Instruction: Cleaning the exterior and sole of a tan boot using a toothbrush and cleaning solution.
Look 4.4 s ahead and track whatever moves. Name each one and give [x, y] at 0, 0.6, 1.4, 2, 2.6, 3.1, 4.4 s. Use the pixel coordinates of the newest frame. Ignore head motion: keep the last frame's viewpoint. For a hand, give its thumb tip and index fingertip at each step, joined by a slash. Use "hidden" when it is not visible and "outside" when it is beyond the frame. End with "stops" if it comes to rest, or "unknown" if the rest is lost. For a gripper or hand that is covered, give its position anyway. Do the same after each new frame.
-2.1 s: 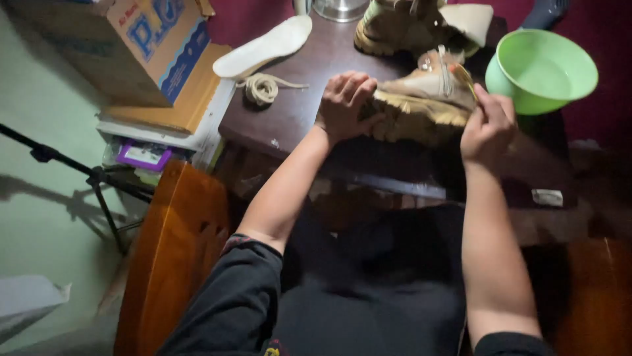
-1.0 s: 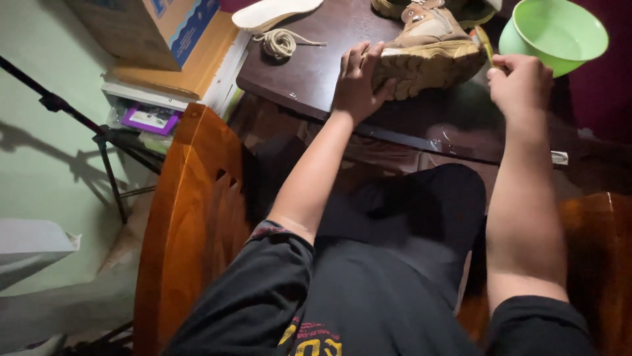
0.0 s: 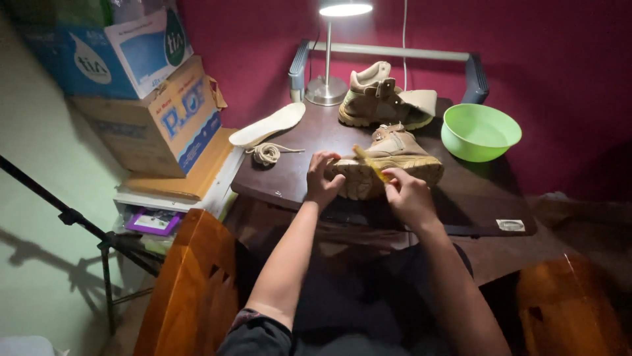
yellow toothbrush: [373, 166] [394, 167] [388, 172] [407, 167] [419, 168] [394, 173] [429, 167]
left hand: [343, 176]/[339, 158] [358, 178]/[358, 161] [368, 201]/[359, 159] stops
right hand: [386, 184]/[382, 173] [406, 187]/[403, 175] [400, 193]/[397, 180] [420, 188]/[417, 178] [433, 188]/[428, 176] [408, 193]/[403, 182] [441, 187]/[437, 177]

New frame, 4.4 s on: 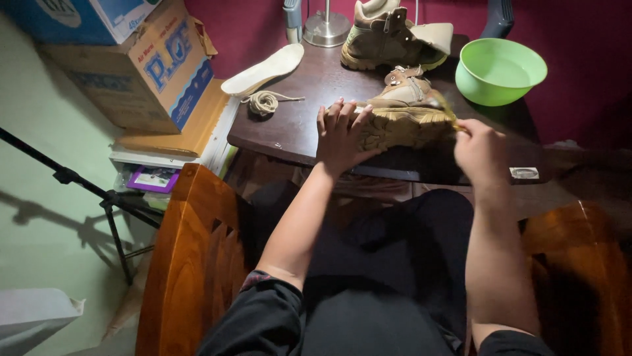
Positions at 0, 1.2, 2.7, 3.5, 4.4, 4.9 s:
tan boot: [405, 114] [408, 112] [407, 112] [408, 111] [396, 102] [399, 104]
yellow toothbrush: [448, 112] [477, 124] [386, 125] [404, 131] [417, 120] [427, 113]
left hand: [382, 149]/[371, 106] [381, 150]/[370, 105] [374, 151]/[367, 107] [379, 151]/[368, 107] [375, 148]/[345, 88] [370, 147]/[349, 95]
right hand: [461, 133]/[457, 123] [486, 149]/[483, 137] [399, 150]/[395, 135] [415, 157]/[412, 142] [427, 141]/[419, 131] [433, 140]/[430, 127]

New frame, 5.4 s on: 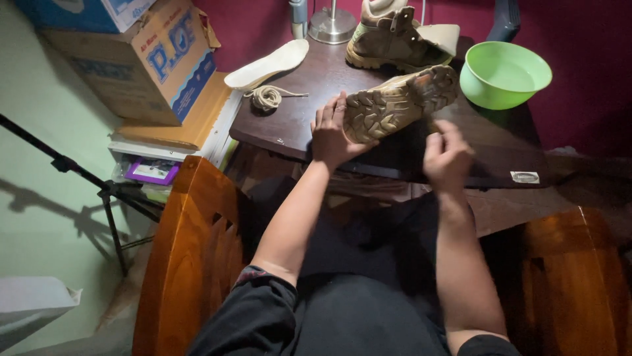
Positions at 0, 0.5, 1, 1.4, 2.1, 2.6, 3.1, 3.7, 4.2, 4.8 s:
tan boot: [400, 103] [401, 102] [404, 102] [404, 104] [402, 101] [396, 90] [402, 99] stops
yellow toothbrush: [427, 114] [397, 130] [374, 136] [426, 120] [374, 140] [422, 115] [396, 121] [396, 122] [388, 134] [402, 140]
left hand: [375, 144]/[344, 93] [378, 146]/[345, 92] [375, 145]/[357, 98] [381, 146]/[355, 98] [375, 144]/[350, 96] [376, 133]/[342, 91] [376, 143]/[348, 91] [378, 141]/[347, 90] [368, 140]/[346, 88] [377, 144]/[354, 93]
right hand: [436, 134]/[434, 121] [406, 144]/[399, 129] [389, 162]/[383, 145] [429, 139]/[424, 125] [389, 162]/[384, 151] [433, 140]/[429, 126] [409, 148]/[404, 133] [407, 153]/[403, 137] [407, 163]/[398, 144] [413, 167]/[409, 150]

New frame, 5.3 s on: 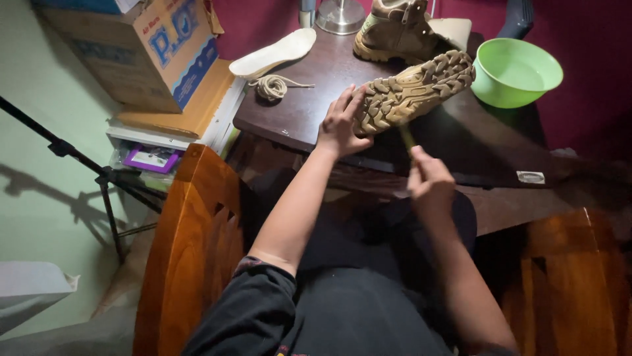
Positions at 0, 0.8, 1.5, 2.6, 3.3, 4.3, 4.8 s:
yellow toothbrush: [407, 136] [415, 118] [373, 148] [405, 123] [389, 113] [387, 107] [401, 102]
left hand: [371, 140]/[364, 87] [380, 144]/[370, 93] [377, 144]/[371, 93] [378, 146]/[354, 91] [379, 145]/[353, 92] [379, 141]/[348, 84] [377, 144]/[349, 86]
right hand: [416, 164]/[413, 146] [426, 145]/[421, 128] [389, 177]/[382, 160] [410, 138]/[403, 125] [402, 140]/[395, 124] [401, 132]/[395, 117] [415, 131]/[409, 115]

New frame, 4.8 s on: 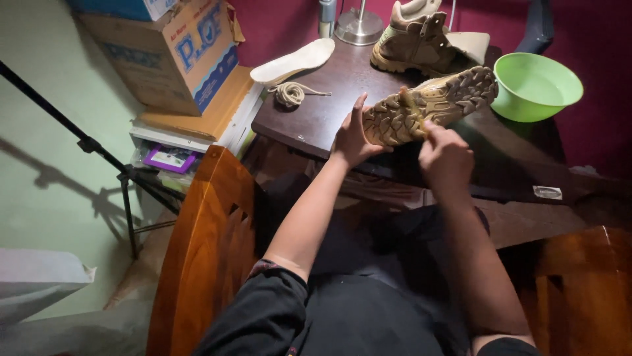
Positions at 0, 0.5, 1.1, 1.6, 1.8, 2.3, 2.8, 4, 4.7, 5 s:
yellow toothbrush: [417, 112] [424, 108] [416, 134] [430, 131] [418, 131] [458, 112] [474, 107] [423, 129] [422, 137] [496, 107]
left hand: [391, 152]/[365, 95] [388, 150]/[366, 94] [391, 152]/[368, 93] [392, 155]/[384, 104] [392, 153]/[393, 111] stops
right hand: [429, 141]/[424, 125] [434, 134]/[433, 118] [428, 156]/[421, 142] [439, 158]/[437, 143] [427, 160]/[425, 144] [466, 136]/[465, 120] [492, 132]/[489, 119] [441, 151]/[433, 136] [451, 166]/[435, 144] [504, 137]/[504, 120]

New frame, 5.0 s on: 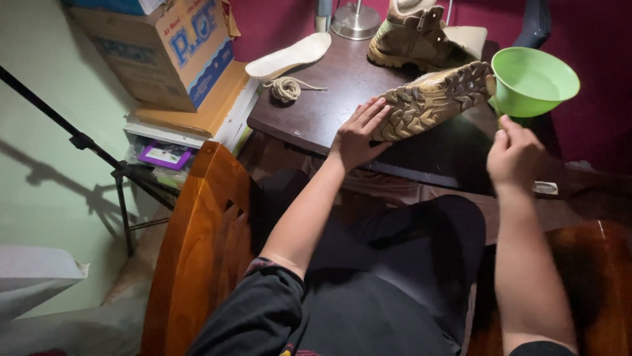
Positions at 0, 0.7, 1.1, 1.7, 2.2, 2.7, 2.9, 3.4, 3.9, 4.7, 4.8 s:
tan boot: [433, 101] [433, 103] [432, 101] [432, 102] [430, 101] [431, 103] [433, 105] [431, 116] [435, 102] [406, 95] [404, 96]
yellow toothbrush: [496, 102] [440, 132] [456, 125] [436, 129] [434, 129] [403, 145] [401, 149] [411, 166] [438, 160] [472, 92] [466, 98]
left hand: [393, 139]/[390, 107] [391, 144]/[390, 107] [389, 142]/[388, 106] [391, 144]/[388, 107] [387, 143]/[387, 106] [385, 144]/[388, 107] [383, 145]/[388, 108] [395, 146]/[372, 91] [387, 144]/[374, 109] [384, 133]/[363, 106] [381, 129]/[361, 106]
right hand: [504, 132]/[504, 115] [450, 162]/[448, 147] [466, 149]/[464, 138] [446, 158]/[445, 145] [444, 162]/[442, 145] [416, 178]/[412, 159] [413, 180]/[408, 161] [421, 189]/[419, 173] [443, 188]/[446, 172] [483, 116]/[482, 105] [477, 119]/[474, 107]

